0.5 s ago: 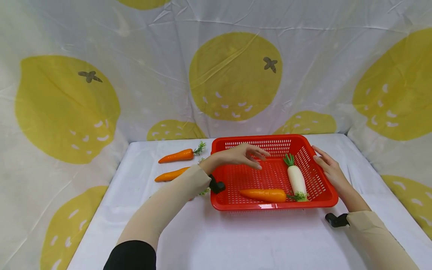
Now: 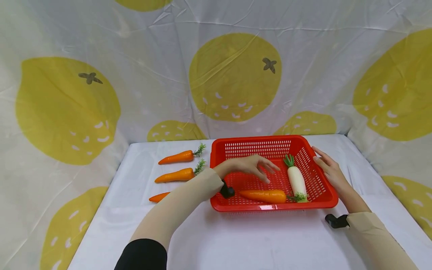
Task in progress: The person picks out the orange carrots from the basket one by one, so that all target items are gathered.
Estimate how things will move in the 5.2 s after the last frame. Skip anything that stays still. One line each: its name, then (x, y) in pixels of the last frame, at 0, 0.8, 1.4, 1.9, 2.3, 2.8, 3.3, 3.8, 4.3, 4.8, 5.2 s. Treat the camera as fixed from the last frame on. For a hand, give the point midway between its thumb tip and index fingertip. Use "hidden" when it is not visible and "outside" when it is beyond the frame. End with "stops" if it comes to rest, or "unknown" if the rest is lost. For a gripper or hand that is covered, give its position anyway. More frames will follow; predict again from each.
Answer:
orange carrot with green leaves: (269, 196) (269, 196) (269, 196) (269, 195) (270, 189) (273, 180) (261, 178) (241, 176) (217, 183) (188, 196) (175, 211)
left hand: (270, 178) (275, 190) (273, 198) (272, 196) (274, 189) (276, 179) (265, 178) (245, 176) (221, 182) (194, 195) (178, 209)

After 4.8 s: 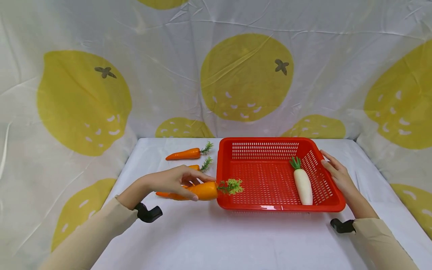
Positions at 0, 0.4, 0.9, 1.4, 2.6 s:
orange carrot with green leaves: (196, 192) (182, 206) (182, 215) stops
left hand: (202, 191) (185, 204) (184, 213) (183, 218) (181, 211)

